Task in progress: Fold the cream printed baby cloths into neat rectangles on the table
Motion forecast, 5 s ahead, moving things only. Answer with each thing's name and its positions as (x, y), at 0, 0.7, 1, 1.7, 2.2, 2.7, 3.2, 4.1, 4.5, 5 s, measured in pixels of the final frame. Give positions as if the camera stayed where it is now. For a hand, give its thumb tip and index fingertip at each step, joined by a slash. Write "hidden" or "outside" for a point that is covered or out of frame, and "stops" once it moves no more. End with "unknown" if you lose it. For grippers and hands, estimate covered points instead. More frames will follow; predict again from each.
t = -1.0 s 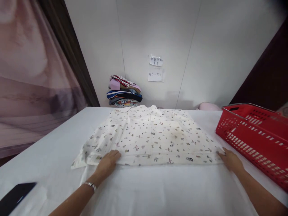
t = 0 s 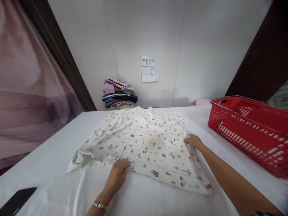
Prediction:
cream printed baby cloth: (144, 144) (142, 151) (142, 151) (143, 153) (139, 159) (135, 158) (132, 163) (129, 164) (129, 162) (131, 159)
left hand: (125, 166)/(130, 166) (138, 152)/(138, 149) (157, 168)/(156, 160) (150, 162)/(154, 158) (123, 167)/(125, 163) (123, 173)/(123, 163) (126, 182)/(130, 176) (123, 187)/(124, 186) (129, 191)/(133, 186) (133, 193)/(139, 186)
right hand: (186, 139)/(187, 137) outside/(148, 207) (172, 153)/(168, 150) (185, 131)/(184, 131) (155, 190)/(148, 179) (143, 155)/(141, 152) (132, 180)/(130, 169) (134, 183)/(130, 176) (133, 186)/(127, 188) (138, 184)/(133, 191)

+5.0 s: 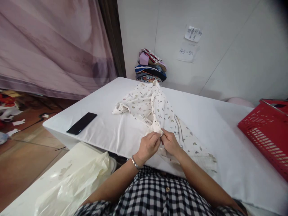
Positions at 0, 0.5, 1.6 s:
cream printed baby cloth: (160, 118) (161, 119) (179, 126)
left hand: (158, 138)/(162, 137) (161, 139)/(165, 137) (171, 113)/(177, 108)
right hand: (162, 135)/(157, 138) (164, 139)/(161, 140) (259, 161)/(249, 149)

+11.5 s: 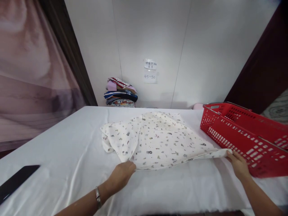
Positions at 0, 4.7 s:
cream printed baby cloth: (158, 141) (159, 151)
left hand: (132, 170)/(132, 174) (119, 186)/(127, 180)
right hand: (225, 153)/(224, 153) (201, 151)/(201, 146)

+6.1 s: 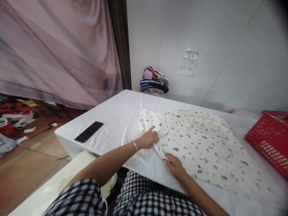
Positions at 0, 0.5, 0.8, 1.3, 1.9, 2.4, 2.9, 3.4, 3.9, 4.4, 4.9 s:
cream printed baby cloth: (198, 144) (199, 143) (198, 142) (197, 142) (186, 144) (179, 139) (168, 136) (162, 136) (161, 136) (164, 133) (169, 146)
left hand: (153, 142)/(155, 145) (143, 145)/(147, 147) (151, 144)/(153, 139) (137, 123)/(139, 123) (116, 129)/(118, 128) (116, 130)/(118, 129) (120, 127)/(122, 123) (116, 132)/(119, 126) (116, 135)/(115, 125) (118, 137)/(121, 131) (144, 172)/(152, 168)
right hand: (165, 159)/(164, 163) (166, 164)/(163, 166) (165, 167)/(157, 164) (166, 166)/(159, 166) (161, 159)/(156, 153) (156, 124)/(157, 125) (121, 127)/(122, 127) (118, 131)/(116, 131) (116, 132)/(112, 130) (125, 124)/(123, 122) (149, 114)/(149, 115)

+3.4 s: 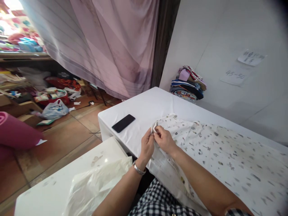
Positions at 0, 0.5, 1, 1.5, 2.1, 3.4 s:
cream printed baby cloth: (214, 162) (213, 161) (219, 160) (209, 170) (206, 169) (199, 159)
left hand: (153, 134)/(156, 127) (152, 137)/(152, 125) (154, 140)/(158, 134) (177, 191)/(189, 191) (180, 193)/(190, 193) (130, 142)/(131, 139)
right hand: (155, 133)/(154, 133) (154, 134)/(150, 131) (165, 128)/(161, 125) (182, 120)/(182, 122) (176, 111)/(177, 110) (195, 110)/(194, 107)

